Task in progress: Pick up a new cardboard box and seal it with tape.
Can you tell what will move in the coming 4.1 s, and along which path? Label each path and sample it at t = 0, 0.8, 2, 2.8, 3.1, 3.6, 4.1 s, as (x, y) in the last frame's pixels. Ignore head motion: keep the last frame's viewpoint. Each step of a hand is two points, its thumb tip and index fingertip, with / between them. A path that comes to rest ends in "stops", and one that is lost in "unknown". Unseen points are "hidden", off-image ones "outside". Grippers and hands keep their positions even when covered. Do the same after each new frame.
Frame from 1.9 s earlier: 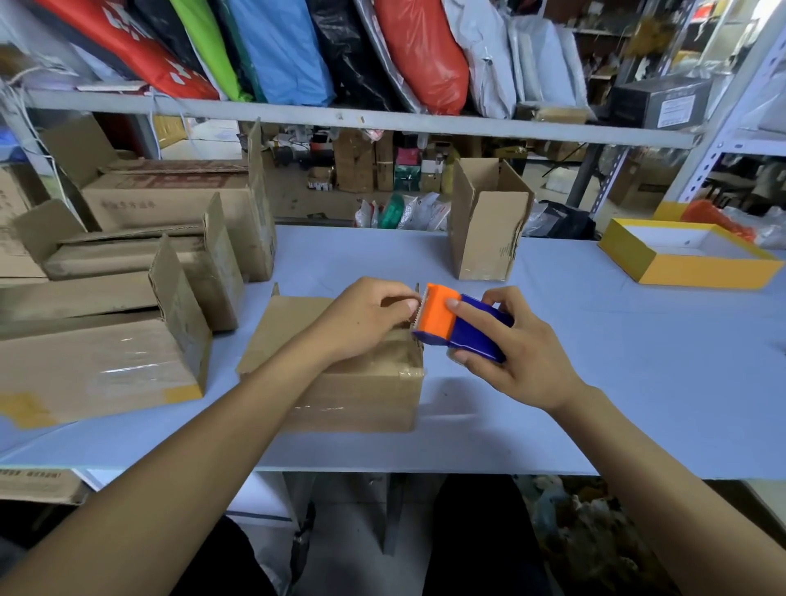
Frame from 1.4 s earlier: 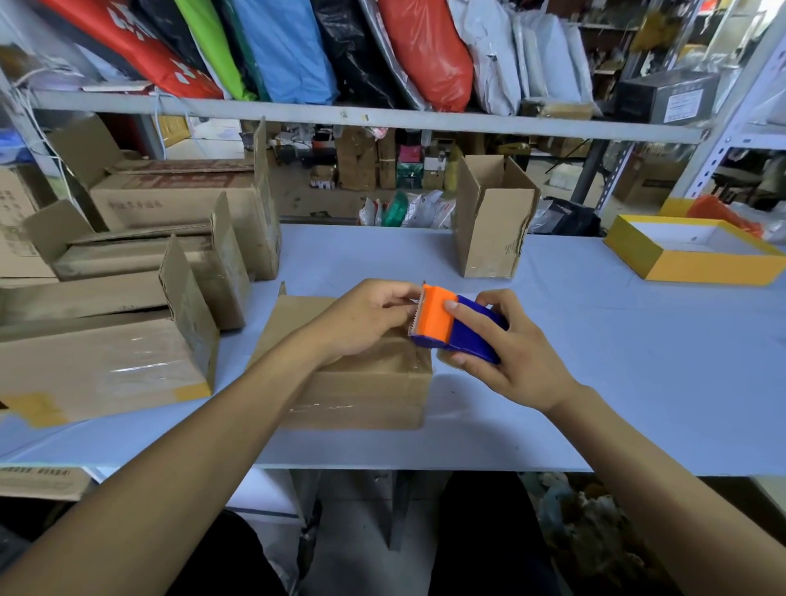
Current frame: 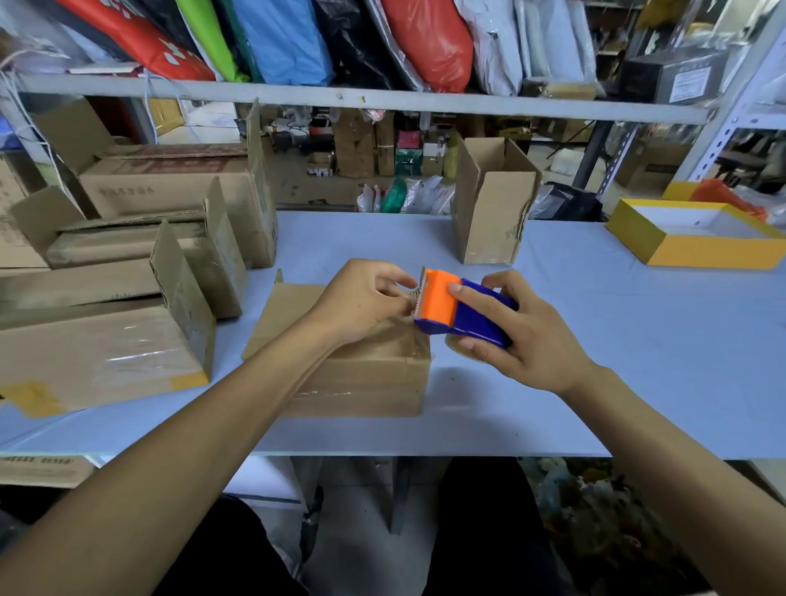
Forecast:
orange and blue tape dispenser: (464, 311) (480, 308) (470, 316) (470, 315) (470, 314) (496, 320) (479, 327)
left hand: (410, 300)/(417, 290) (375, 279)/(378, 280) (373, 301)/(382, 300) (385, 291)/(388, 293) (400, 299)/(430, 274) (400, 300)/(425, 285) (400, 297)/(426, 283)
right hand: (462, 334)/(457, 279) (485, 320)/(467, 272) (471, 313)/(452, 280) (471, 315)/(454, 279) (469, 315)/(453, 280) (496, 318)/(476, 287) (475, 325)/(449, 299)

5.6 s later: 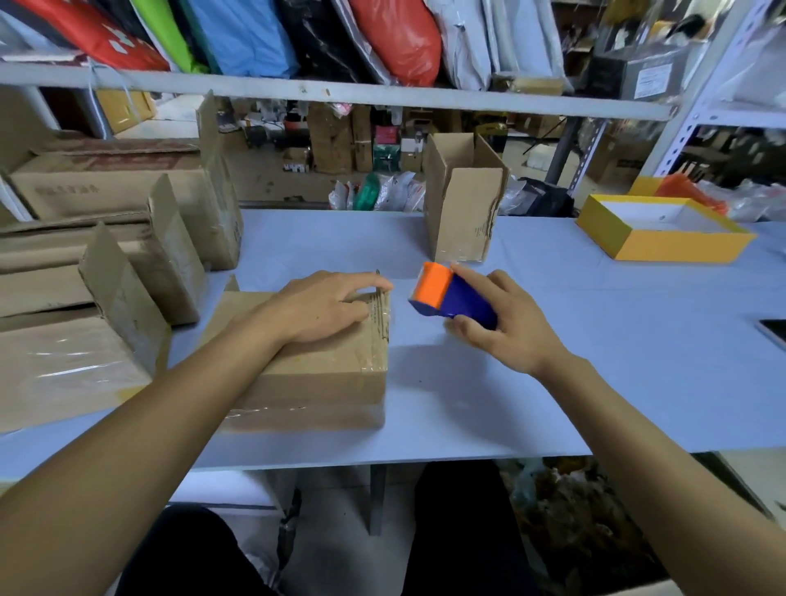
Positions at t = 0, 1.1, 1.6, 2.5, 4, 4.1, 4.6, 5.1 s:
small brown cardboard box: (303, 360) (309, 311) (306, 309) (303, 305) (277, 333) (276, 333) (282, 346) (281, 354)
orange and blue tape dispenser: (457, 299) (482, 325) (482, 325) (482, 325) (482, 325) (482, 325) (482, 325) (454, 329)
left hand: (358, 306)/(394, 284) (298, 320)/(333, 291) (335, 324)/(330, 293) (336, 324)/(335, 303) (343, 367)/(341, 305) (347, 359)/(340, 301) (357, 331)/(339, 281) (354, 310)/(336, 292)
right hand: (458, 315)/(453, 266) (356, 301)/(369, 310) (341, 325)/(360, 307) (343, 326)/(359, 307) (364, 323)/(364, 283) (364, 321)/(364, 279) (372, 327)/(375, 276) (448, 340)/(451, 308)

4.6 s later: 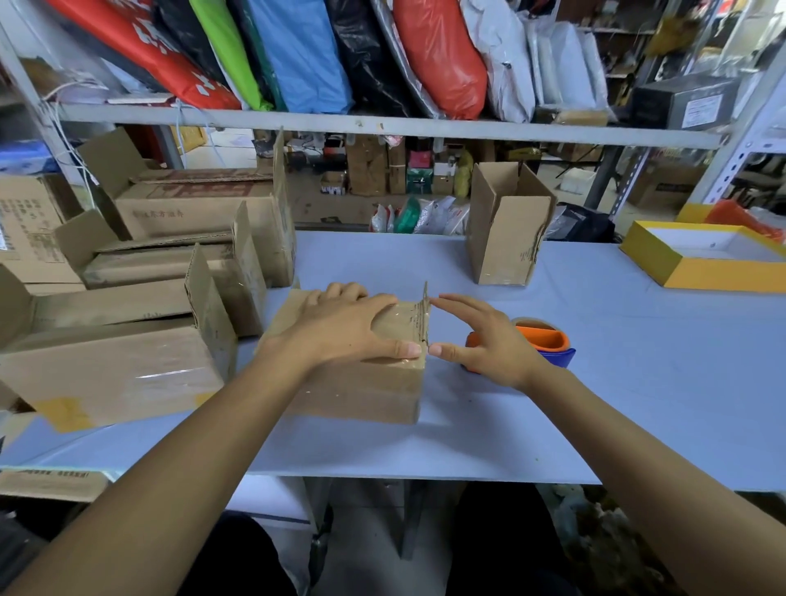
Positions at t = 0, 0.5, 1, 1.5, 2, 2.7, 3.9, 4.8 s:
orange and blue tape dispenser: (540, 343) (509, 350) (507, 350) (493, 320) (475, 316) (472, 320) (476, 336) (479, 359)
left hand: (418, 349)/(397, 300) (417, 329)/(393, 311) (414, 328)/(393, 309) (404, 318)/(394, 304) (429, 289)/(440, 306) (401, 308)/(403, 322) (422, 321)/(416, 317) (438, 349)/(439, 333)
right hand: (430, 345)/(431, 297) (499, 361)/(500, 329) (503, 371)/(501, 337) (482, 349)/(507, 310) (467, 341)/(478, 301) (466, 329)/(453, 276) (476, 342)/(457, 306) (456, 360)/(441, 332)

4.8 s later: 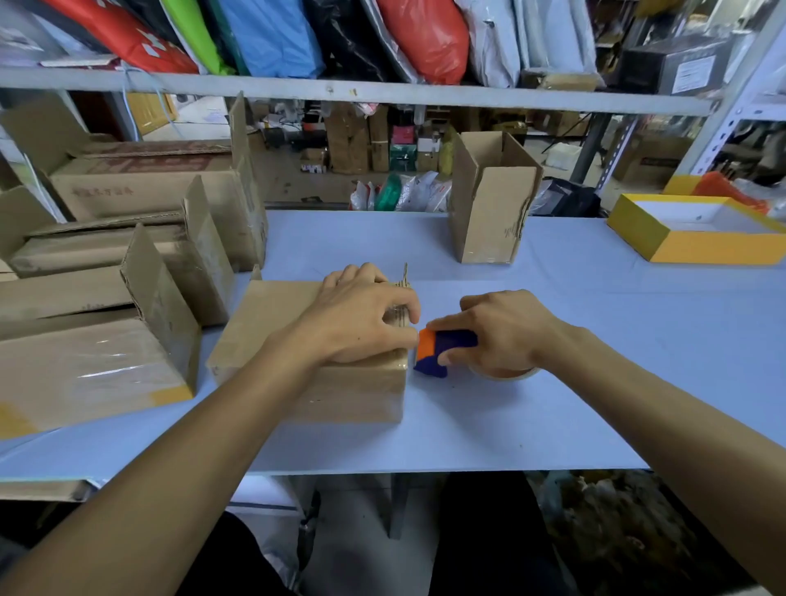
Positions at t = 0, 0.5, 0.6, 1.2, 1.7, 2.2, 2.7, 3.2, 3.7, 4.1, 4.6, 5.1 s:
small brown cardboard box: (317, 356) (331, 348) (329, 346) (344, 307) (340, 306) (340, 308) (306, 327) (313, 340) (319, 348) (319, 348) (310, 338) (309, 344)
orange and blue tape dispenser: (457, 349) (482, 320) (470, 326) (456, 352) (456, 352) (456, 352) (456, 352) (472, 314) (409, 346) (405, 325) (415, 313) (404, 328)
left hand: (415, 335)/(417, 318) (427, 337)/(420, 293) (425, 337)/(404, 295) (337, 328)/(346, 300) (338, 331)/(342, 305) (331, 343)/(339, 311) (349, 388)/(359, 321) (407, 318)/(397, 312) (373, 277)/(379, 300) (335, 277)/(332, 301) (309, 288)/(308, 307) (313, 288)/(313, 304)
right hand: (437, 346)/(421, 317) (486, 339)/(479, 300) (481, 341)/(473, 309) (353, 335)/(381, 325) (358, 331)/(371, 318) (351, 340)/(371, 327) (458, 324)/(463, 292) (472, 321)/(468, 269) (432, 328)/(431, 266) (438, 326)/(427, 267) (455, 320)/(440, 284) (459, 326)/(446, 290)

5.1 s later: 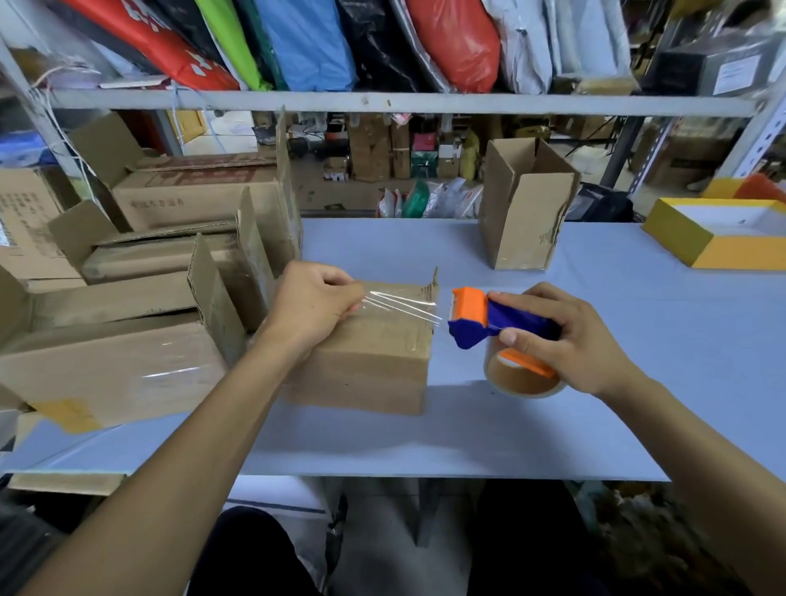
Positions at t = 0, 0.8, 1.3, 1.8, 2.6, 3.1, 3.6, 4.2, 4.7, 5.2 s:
small brown cardboard box: (356, 348) (352, 350) (339, 346) (341, 346) (347, 349) (344, 349) (363, 344) (375, 321) (376, 316) (376, 314)
orange and blue tape dispenser: (506, 333) (495, 352) (498, 352) (497, 353) (513, 355) (496, 364) (501, 323) (542, 322) stops
left hand: (359, 294)/(361, 309) (362, 312)/(331, 278) (413, 335)/(430, 310) (429, 377)/(395, 300) (433, 365)/(443, 309) (436, 362)/(432, 342) (447, 374)/(446, 315) (364, 353)/(393, 316) (388, 353)/(383, 318) (388, 369)/(387, 319)
right hand: (506, 332)/(490, 296) (491, 350)/(478, 313) (492, 349)/(479, 311) (491, 353)/(477, 314) (507, 354)/(483, 324) (477, 359)/(459, 340) (519, 341)/(509, 313) (424, 344)/(410, 319) (397, 358)/(410, 319) (408, 360)/(412, 320)

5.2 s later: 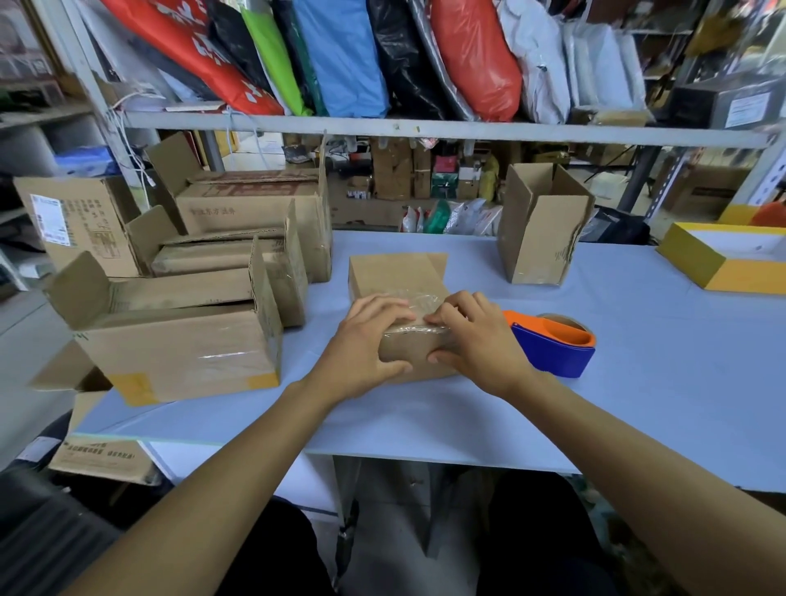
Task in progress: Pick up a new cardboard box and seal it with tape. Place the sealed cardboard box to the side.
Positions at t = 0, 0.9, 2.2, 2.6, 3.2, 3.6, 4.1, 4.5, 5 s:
small brown cardboard box: (403, 313) (411, 325) (433, 252) (432, 273) (418, 280) (397, 247) (388, 229) stops
left hand: (412, 363)/(413, 319) (397, 304)/(401, 305) (425, 286)/(389, 235) (429, 308)/(423, 249) (379, 290)/(364, 234) (364, 262)/(357, 213) (354, 250)/(353, 200) (430, 279)/(421, 240) (533, 251)/(517, 192)
right hand: (430, 357)/(435, 321) (484, 310)/(468, 305) (440, 272)/(440, 261) (429, 297)/(478, 237) (476, 290)/(482, 255) (436, 272)/(435, 222) (421, 263)/(422, 207) (481, 268)/(490, 223) (561, 243)/(602, 213)

